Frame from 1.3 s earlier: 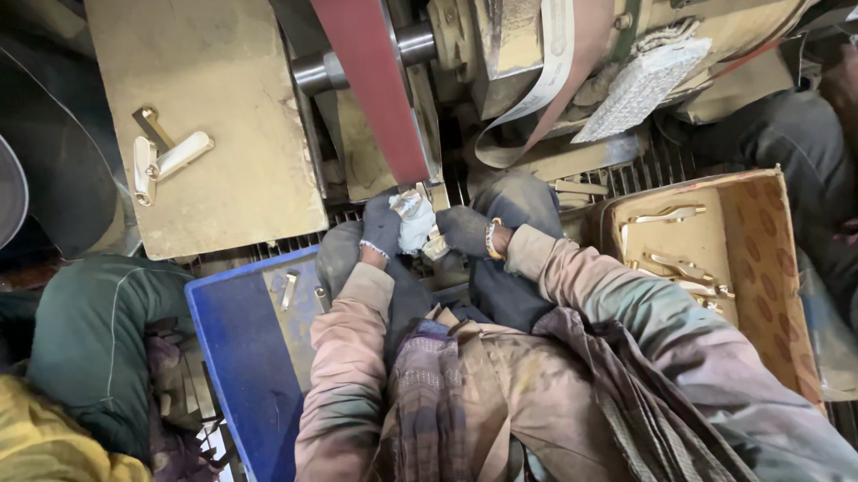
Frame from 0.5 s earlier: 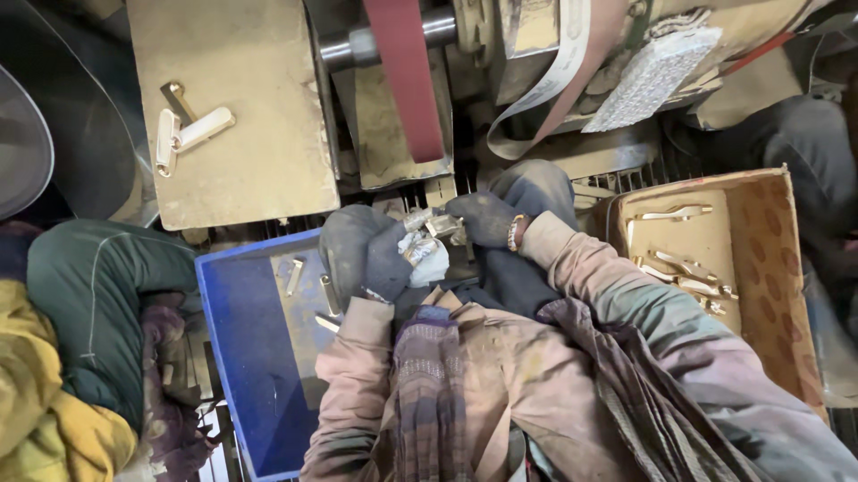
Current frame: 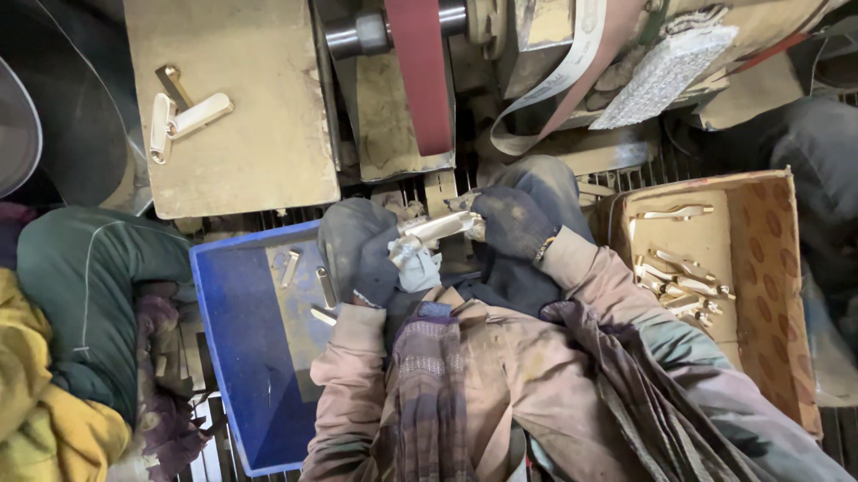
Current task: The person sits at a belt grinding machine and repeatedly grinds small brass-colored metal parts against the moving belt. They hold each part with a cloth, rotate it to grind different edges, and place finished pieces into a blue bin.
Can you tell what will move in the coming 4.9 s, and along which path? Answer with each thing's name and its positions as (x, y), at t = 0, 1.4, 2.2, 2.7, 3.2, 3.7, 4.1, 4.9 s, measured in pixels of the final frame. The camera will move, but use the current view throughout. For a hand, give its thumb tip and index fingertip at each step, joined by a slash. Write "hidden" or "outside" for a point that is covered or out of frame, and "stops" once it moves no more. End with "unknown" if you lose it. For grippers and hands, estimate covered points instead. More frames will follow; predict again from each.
brass lever handle: (440, 226) (294, 298) hidden hidden hidden hidden hidden hidden
brass lever handle: (200, 115) (200, 115) (200, 115) (200, 115) (200, 115) (200, 115) (192, 115) (283, 200)
pale blue cloth: (416, 265) (318, 334) (323, 326) (327, 321) (317, 289) (208, 198) (134, 164) (284, 244)
left hand: (383, 231)/(376, 214) (288, 329)/(285, 315) (335, 329)/(335, 331) (305, 313)/(301, 303) (325, 284)/(309, 266) (210, 199)/(197, 178) (174, 127)/(156, 101) (258, 224)/(256, 218)
right hand: (467, 228)/(461, 207) (450, 227)/(448, 206) (446, 230)/(446, 211) (446, 226)/(443, 204) (446, 221)/(441, 202) (440, 221)/(439, 204) (435, 219)/(428, 201) (452, 218)/(447, 202)

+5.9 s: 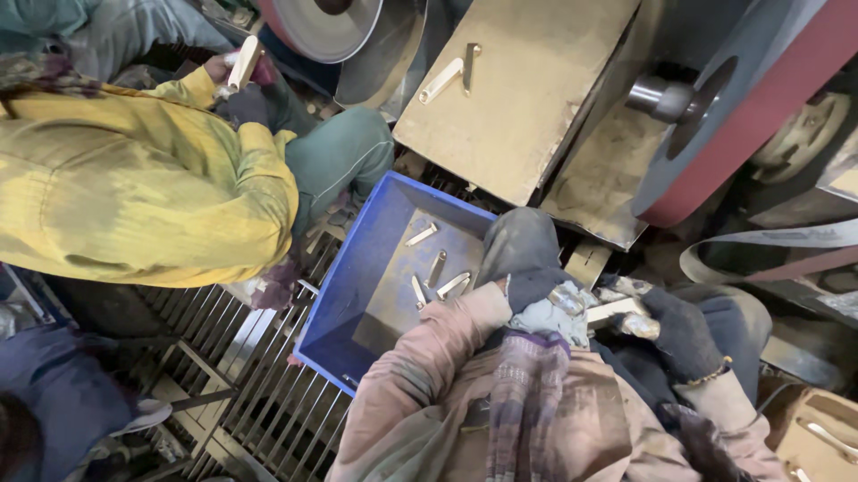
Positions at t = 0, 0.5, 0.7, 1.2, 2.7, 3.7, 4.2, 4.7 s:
brass lever handle: (607, 312) (625, 297) (621, 290) (625, 279) (624, 278) (591, 271) (615, 249) (620, 230)
pale blue cloth: (555, 317) (558, 307) (562, 308) (570, 299) (566, 296) (547, 292) (567, 268) (576, 245)
left hand: (551, 253)/(560, 242) (554, 264)/(566, 253) (568, 284)/(584, 279) (573, 270)/(587, 263) (571, 276)/(585, 264) (546, 257)/(555, 238) (582, 251)/(593, 236) (582, 217)/(592, 211)
right hand: (622, 318)/(622, 282) (668, 303)/(666, 287) (658, 300)/(657, 281) (635, 305)/(639, 272) (664, 298)/(659, 282) (645, 290)/(639, 276) (661, 272)/(665, 255) (668, 241)/(664, 232)

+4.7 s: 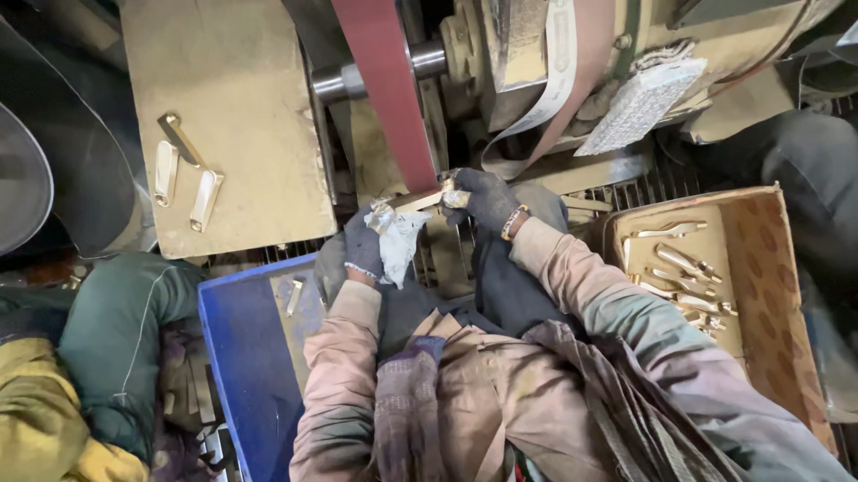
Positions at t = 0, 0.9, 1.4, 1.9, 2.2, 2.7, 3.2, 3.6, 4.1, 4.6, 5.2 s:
brass lever handle: (418, 202) (414, 199) (440, 267) (449, 284) (449, 276) (448, 219) (444, 194) (430, 195) (435, 190) (429, 199) (444, 191)
pale blue cloth: (398, 241) (400, 234) (422, 315) (422, 324) (420, 316) (421, 256) (427, 228) (418, 228) (426, 225) (421, 232) (434, 226)
left hand: (382, 216)/(387, 203) (383, 207)/(390, 200) (410, 297)/(408, 270) (414, 300)/(412, 279) (407, 290)/(412, 269) (424, 233)/(428, 217) (413, 201)/(418, 190) (406, 203)/(412, 194) (409, 203)/(419, 191) (406, 206)/(414, 195) (420, 203)/(426, 191)
right hand: (448, 195)/(442, 187) (446, 190)/(442, 188) (475, 253)/(461, 226) (477, 286)/(460, 253) (478, 284)/(464, 250) (478, 229)/(482, 209) (473, 199)/(475, 181) (455, 192)/(456, 183) (467, 191)/(466, 179) (452, 191)/(454, 185) (473, 189)/(469, 182)

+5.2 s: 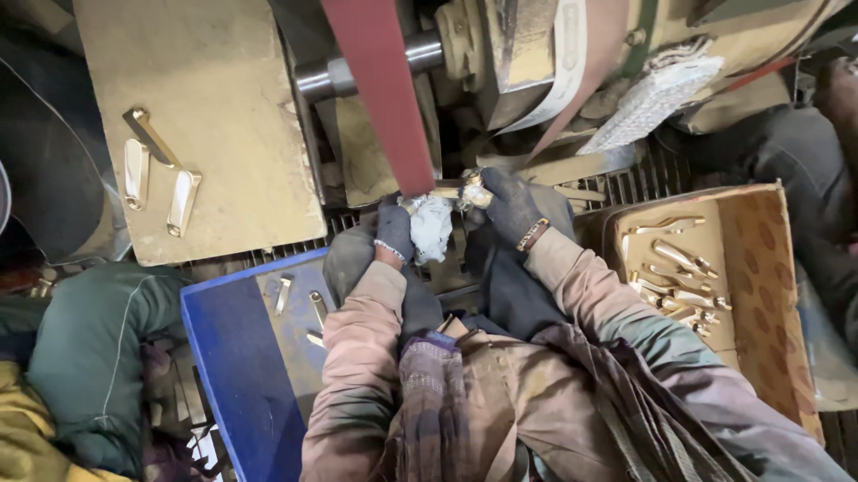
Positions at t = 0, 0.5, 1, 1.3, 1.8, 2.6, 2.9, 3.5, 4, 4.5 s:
brass lever handle: (440, 191) (428, 189) (429, 194) (426, 192) (434, 190) (436, 239) (433, 239) (427, 236) (402, 212) (405, 217)
pale blue cloth: (429, 226) (423, 224) (422, 228) (420, 226) (426, 228) (412, 280) (407, 280) (404, 279) (391, 249) (396, 255)
left hand: (414, 203)/(420, 191) (404, 202)/(409, 186) (401, 203)/(406, 188) (402, 203)/(405, 189) (409, 204)/(413, 190) (400, 254)/(404, 239) (400, 256)/(403, 237) (399, 253)/(399, 229) (374, 223)/(378, 214) (386, 232)/(389, 224)
right hand: (471, 191)/(466, 183) (459, 187)/(456, 186) (455, 187)/(452, 187) (456, 184)/(452, 183) (462, 185)/(457, 183) (474, 239)/(463, 216) (469, 247)/(460, 215) (461, 242)/(448, 210) (436, 199)/(432, 199) (438, 229)/(439, 224)

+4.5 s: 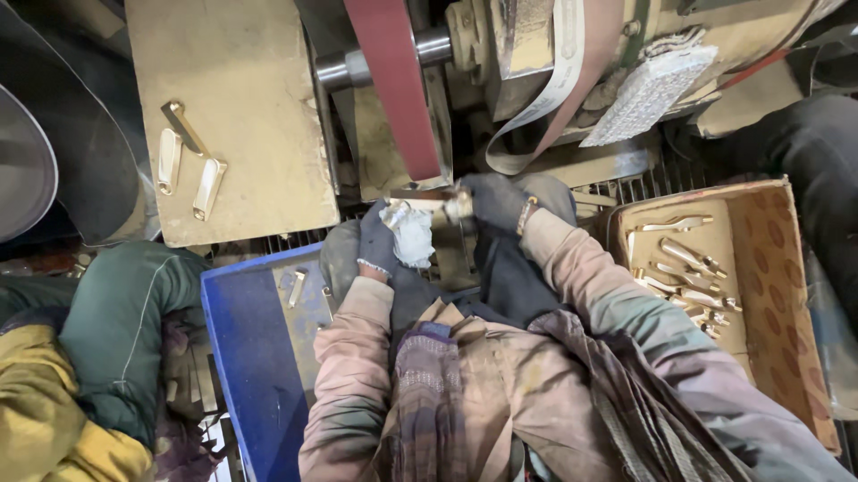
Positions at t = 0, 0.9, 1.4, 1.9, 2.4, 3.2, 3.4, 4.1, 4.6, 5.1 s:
brass lever handle: (420, 197) (442, 213) (436, 212) (435, 246) (434, 266) (371, 270) (312, 280) hidden hidden hidden
pale blue cloth: (410, 234) (427, 225) (424, 223) (423, 274) (418, 295) (364, 308) (330, 320) (354, 363) (354, 352) (338, 318)
left hand: (401, 211)/(405, 204) (430, 199)/(430, 191) (422, 200)/(428, 191) (433, 262)/(429, 234) (427, 284)/(418, 254) (334, 291)/(335, 270) (284, 318)/(289, 295) (331, 352)/(332, 355) (335, 333)/(336, 346) (318, 318)/(319, 305)
right hand: (451, 207)/(453, 204) (448, 241)/(446, 224) (449, 235)/(439, 228) (447, 254)/(446, 236) (450, 265)/(449, 251) (428, 257)/(429, 235) (443, 249)/(445, 236) (441, 246)/(452, 229) (439, 240)/(450, 223) (449, 235)/(462, 228)

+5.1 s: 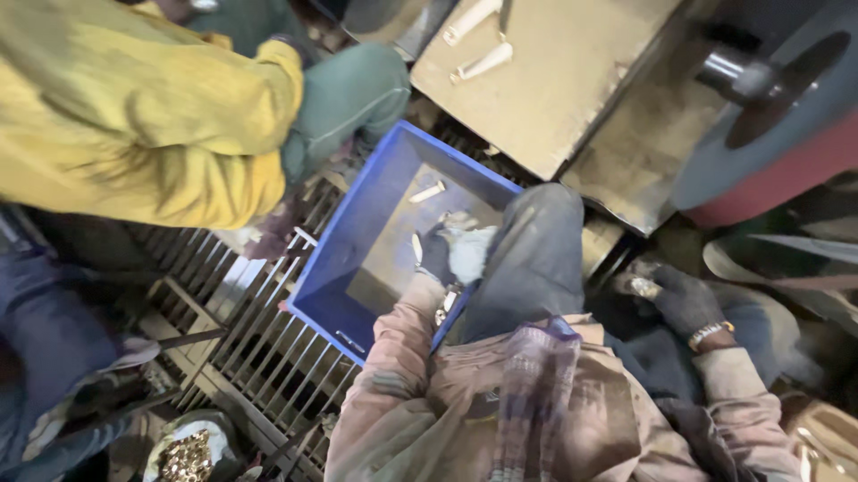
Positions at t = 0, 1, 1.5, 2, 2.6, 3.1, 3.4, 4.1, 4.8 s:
pale blue cloth: (468, 249) (570, 259) (566, 257) (566, 254) (560, 258) (555, 256) (555, 256) (473, 159) (420, 98)
left hand: (456, 234)/(463, 226) (575, 258)/(579, 238) (573, 256)/(578, 234) (572, 256)/(579, 233) (567, 255)/(571, 236) (563, 251)/(567, 234) (562, 250)/(566, 231) (473, 146)/(477, 132) (462, 82)/(461, 71)
right hand: (637, 284)/(646, 288) (657, 280)/(656, 273) (659, 278)/(656, 269) (661, 277)/(658, 270) (658, 278)/(652, 269) (652, 278)/(647, 271) (650, 282)/(647, 277) (634, 283)/(628, 285) (635, 281)/(628, 281)

